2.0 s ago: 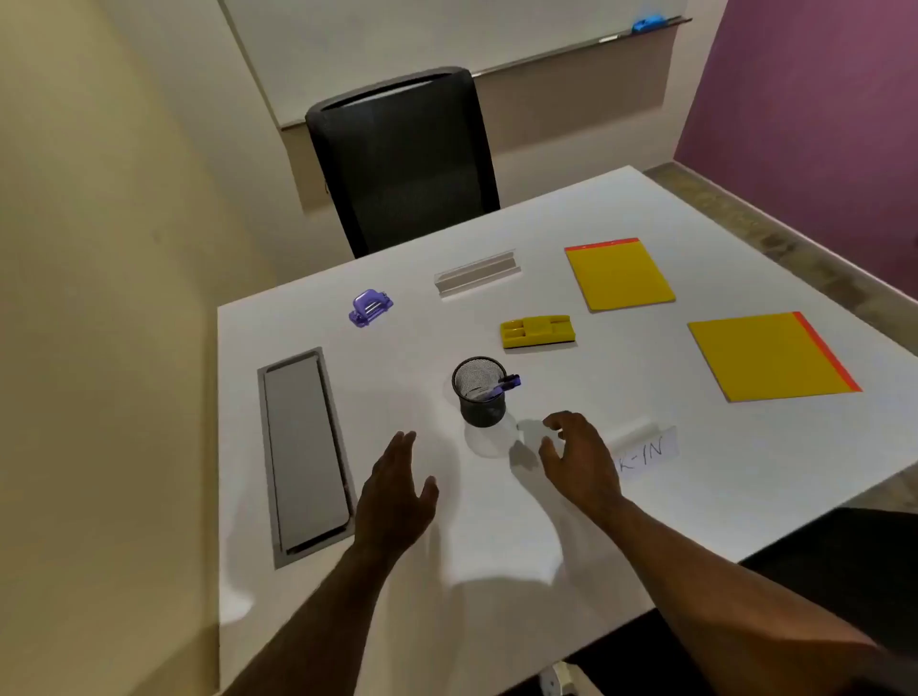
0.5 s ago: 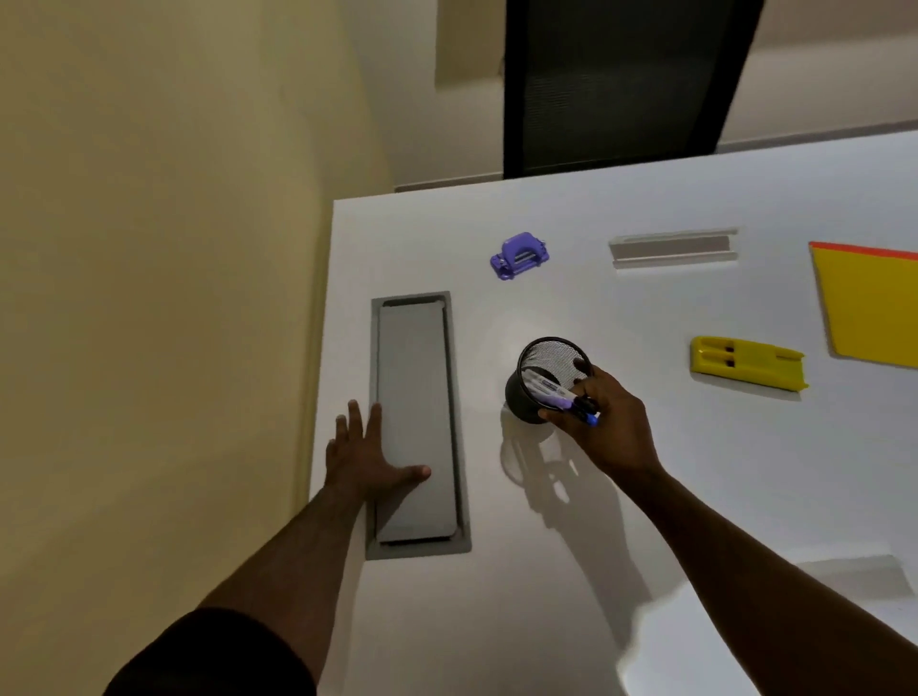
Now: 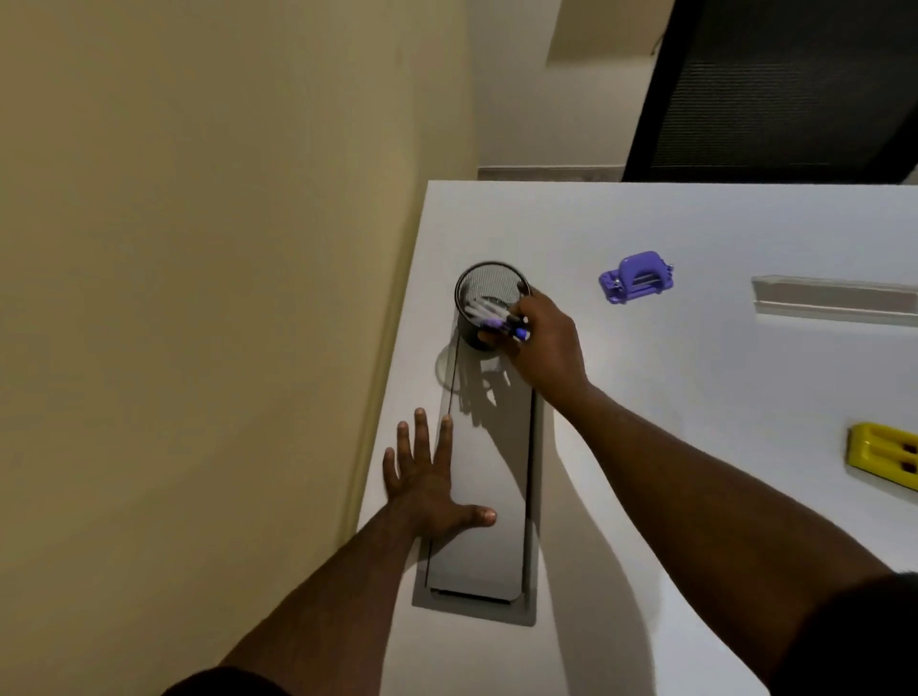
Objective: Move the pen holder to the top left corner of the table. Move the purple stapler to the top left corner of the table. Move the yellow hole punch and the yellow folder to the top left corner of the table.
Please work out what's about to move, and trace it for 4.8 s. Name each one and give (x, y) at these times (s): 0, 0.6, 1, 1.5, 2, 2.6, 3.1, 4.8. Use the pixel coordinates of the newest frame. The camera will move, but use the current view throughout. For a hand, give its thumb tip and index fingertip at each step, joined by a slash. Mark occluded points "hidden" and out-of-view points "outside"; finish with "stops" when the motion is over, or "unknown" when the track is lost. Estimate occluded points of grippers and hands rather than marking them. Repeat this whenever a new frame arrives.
black mesh pen holder: (491, 304) (451, 252) (454, 254) (454, 254) (454, 254) (454, 254) (454, 254) hidden
small purple stapler: (637, 277) (637, 277) (637, 277) (629, 276) (613, 293) (438, 337) (450, 343) (450, 343)
yellow hole punch: (886, 455) (886, 455) (886, 455) (886, 455) (886, 455) (886, 455) (886, 455) (916, 472)
left hand: (501, 518)/(443, 413) (499, 520)/(444, 415) (507, 520)/(446, 413) (505, 520)/(445, 413) (501, 523)/(443, 414) (500, 518)/(443, 414) (506, 518)/(446, 413) (896, 495)/(917, 442)
right hand: (482, 333)/(512, 332) (447, 285)/(472, 243) (619, 393)/(633, 366) (637, 323)/(648, 262) (616, 312)/(635, 285) (441, 355)/(452, 323) (577, 400)/(590, 375) unknown

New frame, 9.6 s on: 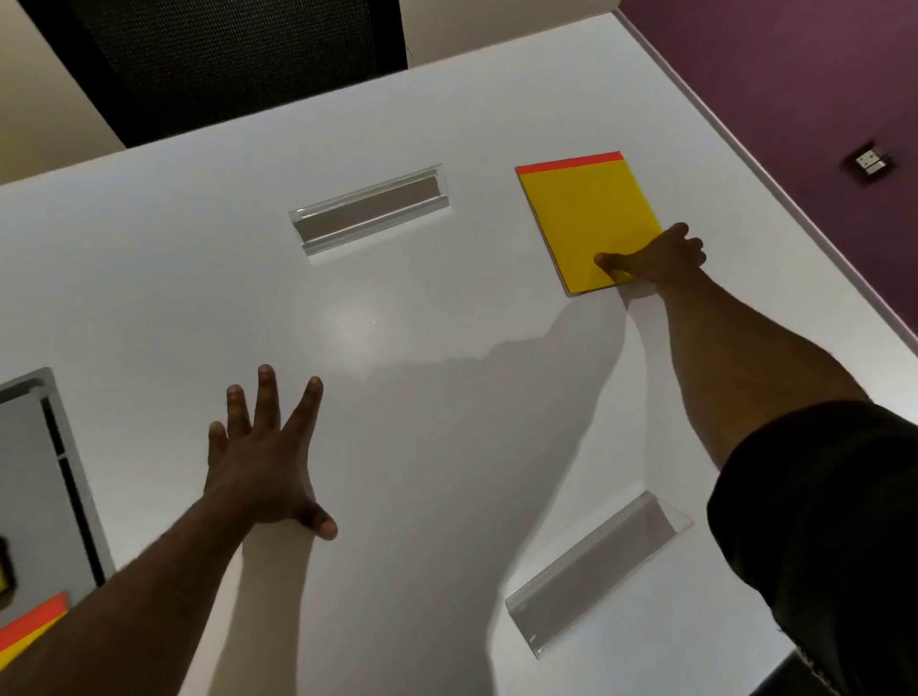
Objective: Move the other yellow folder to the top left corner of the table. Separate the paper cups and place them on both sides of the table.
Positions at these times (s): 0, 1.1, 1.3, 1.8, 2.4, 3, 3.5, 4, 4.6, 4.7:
yellow folder with red strip: (591, 221) (142, 656) outside outside outside outside outside outside stops
left hand: (351, 531)/(304, 371) outside outside outside outside outside outside outside outside outside
right hand: (601, 259)/(678, 242) (266, 680)/(281, 600) outside outside outside outside outside outside outside outside

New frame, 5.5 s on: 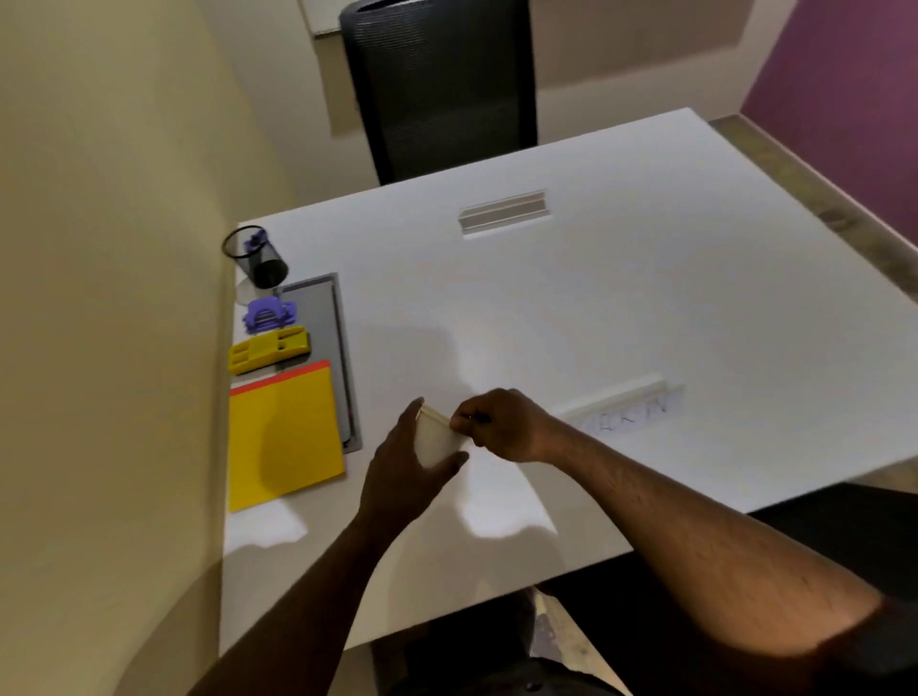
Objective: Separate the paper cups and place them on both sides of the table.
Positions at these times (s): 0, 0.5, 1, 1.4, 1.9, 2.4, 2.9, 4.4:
white paper cup: (442, 425) (532, 346) (653, 408) (917, 284) (743, 381) (730, 367) stops
white paper cup: (436, 442) (534, 364) (647, 474) (822, 498) (827, 382) (860, 391) outside outside
left hand: (469, 451)/(419, 394) (564, 380)/(511, 318) (718, 506)/(624, 411) outside/(778, 406) (895, 381)/(766, 331) (917, 380)/(794, 343) outside outside/(896, 189)
right hand: (460, 412)/(454, 424) (566, 341)/(557, 352) (743, 436)/(733, 457) outside (814, 389)/(797, 383) (799, 374)/(791, 349) outside outside

